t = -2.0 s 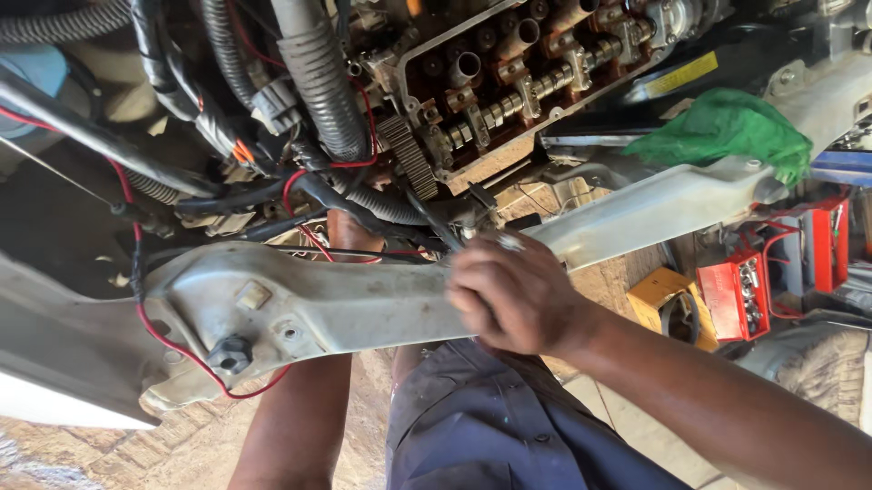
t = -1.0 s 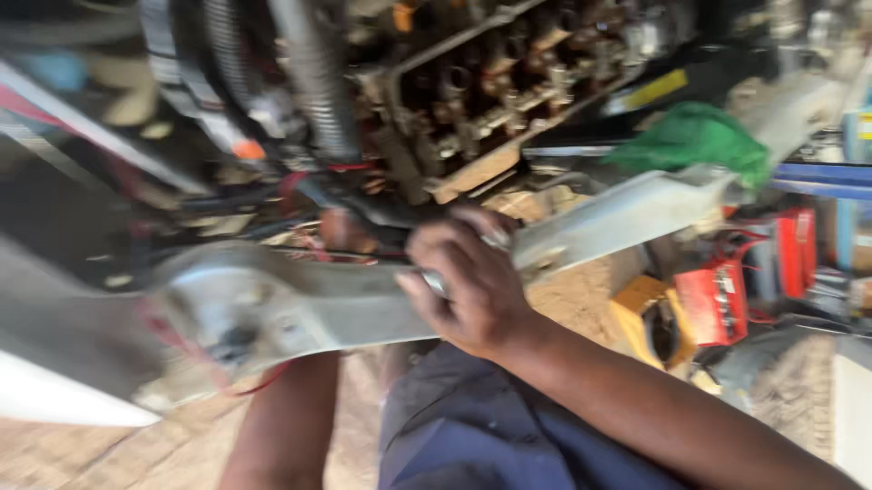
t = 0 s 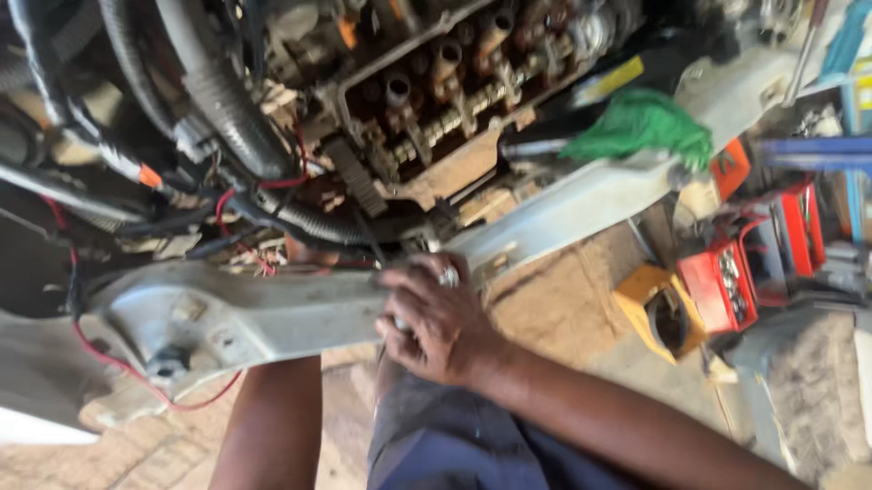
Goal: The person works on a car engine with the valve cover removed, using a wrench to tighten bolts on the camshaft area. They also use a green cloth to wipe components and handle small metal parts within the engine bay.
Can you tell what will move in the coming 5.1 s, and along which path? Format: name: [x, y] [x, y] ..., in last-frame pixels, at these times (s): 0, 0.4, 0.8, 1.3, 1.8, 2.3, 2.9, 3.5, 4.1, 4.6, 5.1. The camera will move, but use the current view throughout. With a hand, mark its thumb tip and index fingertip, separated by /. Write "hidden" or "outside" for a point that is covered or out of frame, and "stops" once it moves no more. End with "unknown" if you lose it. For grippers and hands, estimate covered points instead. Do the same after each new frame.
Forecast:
long ring spanner: [376, 253] [380, 222] [386, 204] [382, 206] [418, 239] [348, 174] [404, 225] [373, 182] stops
small metal bolt: hidden hidden hidden hidden hidden hidden hidden hidden [283, 294] [452, 246] [844, 135]
right hand: [382, 323]/[393, 313] [363, 228]/[381, 224] [365, 205]/[380, 197] [348, 194]/[363, 190] [404, 286]/[413, 279] [310, 158]/[334, 164] [375, 249]/[394, 244] [526, 210]/[532, 150] outside outside outside

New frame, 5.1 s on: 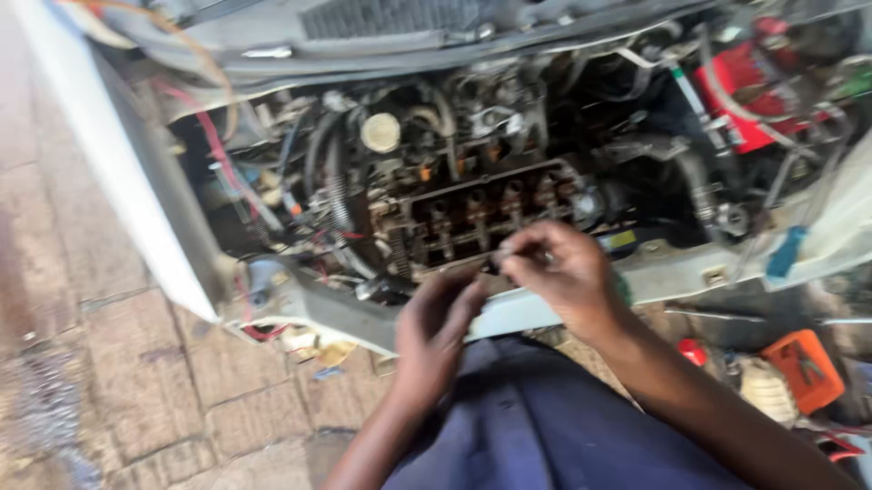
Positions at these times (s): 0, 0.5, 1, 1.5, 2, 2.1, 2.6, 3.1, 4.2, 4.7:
small metal bolt: [480, 269] [464, 293] [461, 304] [461, 306] [471, 321] [470, 317] [471, 303] [464, 290] [469, 287] [564, 240]
small metal washer: [496, 256] [477, 290] [462, 307] [457, 315] [482, 315] [481, 312] [480, 298] [475, 284] [473, 287] hidden
left hand: [468, 292]/[470, 273] [460, 299]/[462, 295] [453, 315]/[459, 305] [452, 315]/[460, 310] [467, 334]/[456, 328] [468, 335]/[457, 328] [463, 307]/[456, 304] [455, 298]/[453, 298] [462, 292]/[468, 295] [541, 255]/[550, 247]
right hand: [507, 260]/[506, 243] [484, 297]/[486, 283] [472, 318]/[469, 307] [464, 341]/[464, 324] [487, 332]/[494, 321] [487, 330]/[494, 319] [480, 314]/[489, 300] [471, 311]/[481, 294] [477, 304]/[474, 295] [570, 263]/[579, 252]

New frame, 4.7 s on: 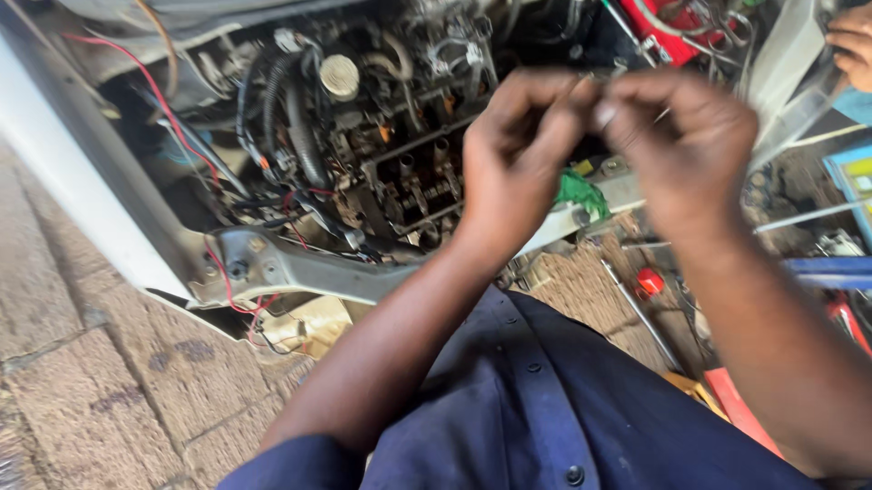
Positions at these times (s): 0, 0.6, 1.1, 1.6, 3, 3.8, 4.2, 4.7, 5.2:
T-handle socket wrench with red band: [727, 97] [727, 97] [727, 97] [727, 97] [727, 97] [727, 97] [727, 97] [727, 97] outside
small metal bolt: [594, 90] [684, 68] hidden hidden hidden hidden hidden hidden hidden
left hand: [573, 113]/[579, 104] [670, 69]/[671, 70] [558, 148]/[562, 148] [543, 165]/[550, 163] [544, 157]/[547, 158] [538, 168]/[541, 167] [525, 180]/[527, 180] [533, 170]/[534, 168] [541, 164]/[545, 162]
right hand: [605, 112]/[611, 99] [697, 72]/[693, 69] [566, 146]/[563, 150] [547, 179]/[549, 182] [552, 169]/[552, 173] [630, 113]/[625, 109] [734, 128]/[738, 122] [697, 95]/[704, 94] [706, 97]/[712, 92]

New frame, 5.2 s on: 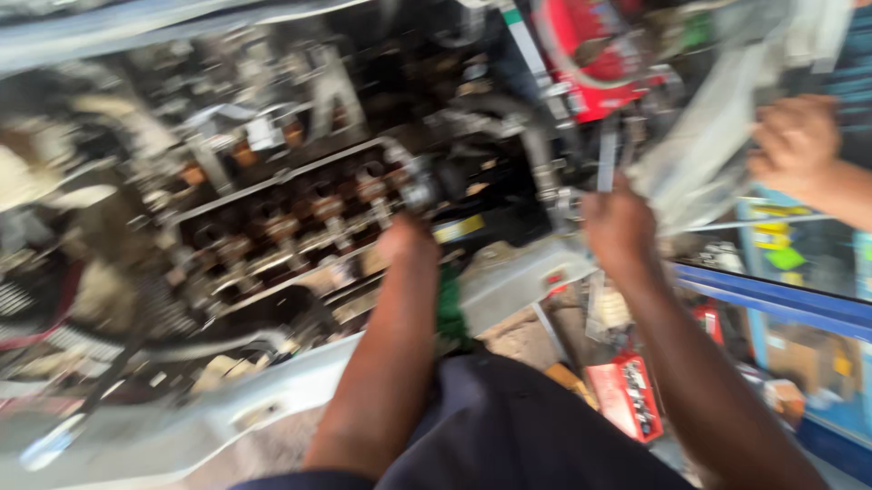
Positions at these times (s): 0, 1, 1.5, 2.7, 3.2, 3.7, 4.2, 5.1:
T-handle socket wrench with red band: [608, 170] [488, 214] [488, 209] [474, 234] [448, 252] [432, 264] [405, 278] [416, 246]
left hand: [399, 215]/[404, 213] [408, 207]/[406, 219] [410, 205]/[407, 220] [405, 206]/[405, 211] [402, 200]/[403, 208] [405, 200]/[409, 208] stops
right hand: [590, 196]/[601, 185] [485, 224]/[456, 200] [484, 220]/[458, 198] [485, 242]/[482, 230] [453, 259]/[453, 245] [424, 264]/[434, 255] [418, 292]/[430, 256] [484, 278]/[436, 227]

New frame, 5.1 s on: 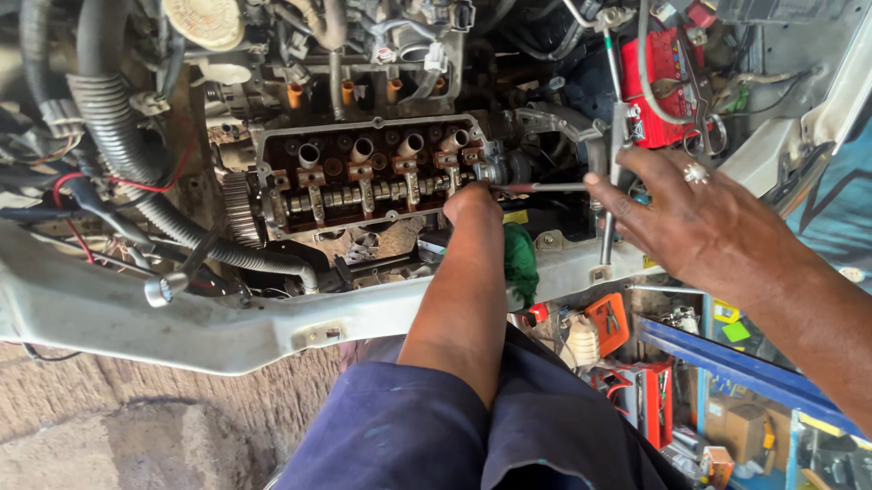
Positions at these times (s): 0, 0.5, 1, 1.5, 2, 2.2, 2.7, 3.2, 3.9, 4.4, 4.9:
T-handle socket wrench with red band: [570, 188] [557, 199] [555, 198] [560, 203] [556, 190] [555, 192] [556, 194] [555, 202] [553, 203] [555, 207] [540, 194]
left hand: [479, 175]/[477, 187] [478, 176]/[476, 188] [476, 177]/[475, 189] [474, 177]/[474, 188] [470, 176]/[471, 187] [469, 176]/[471, 187] [467, 176]/[470, 186] [466, 176]/[469, 186] [464, 176]/[468, 186] [461, 176]/[466, 186] [492, 188]/[479, 186]
right hand: [619, 232]/[598, 173] [608, 230]/[598, 165] [656, 237]/[603, 187] [621, 230]/[603, 179] [605, 208]/[614, 159] [611, 222]/[609, 178] [609, 212]/[620, 178] [606, 209]/[615, 173] [599, 232]/[599, 177] [637, 245]/[603, 191] [600, 230]/[593, 180]

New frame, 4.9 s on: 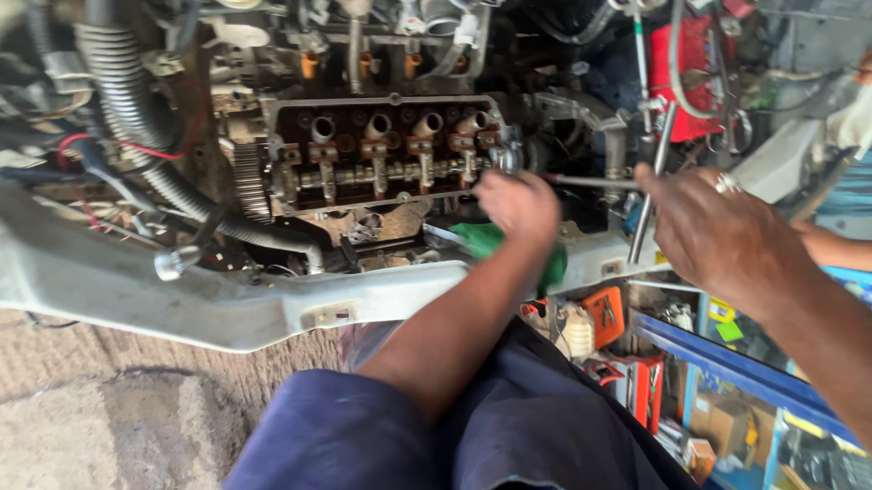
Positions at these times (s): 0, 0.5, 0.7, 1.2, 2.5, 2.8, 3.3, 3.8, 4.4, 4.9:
T-handle socket wrench with red band: [589, 181] [592, 182] [606, 187] [597, 164] [623, 155] [632, 159] [623, 160] [624, 152] [618, 152] [609, 151]
left hand: [521, 175]/[508, 173] [615, 206]/[620, 170] [620, 209]/[635, 171] [652, 182]/[658, 144] [628, 167]/[649, 128] [633, 168]/[647, 133] [629, 171]/[646, 135] [619, 169]/[638, 134] [612, 168]/[623, 127] [612, 166]/[621, 129]
right hand: [648, 222]/[647, 170] [638, 216]/[664, 196] [638, 218]/[655, 193] [667, 208]/[661, 168] [734, 144]/[754, 173] [702, 178]/[695, 146] [703, 170]/[692, 141] [682, 155]/[694, 139] [646, 177]/[666, 152] [648, 104]/[663, 140]

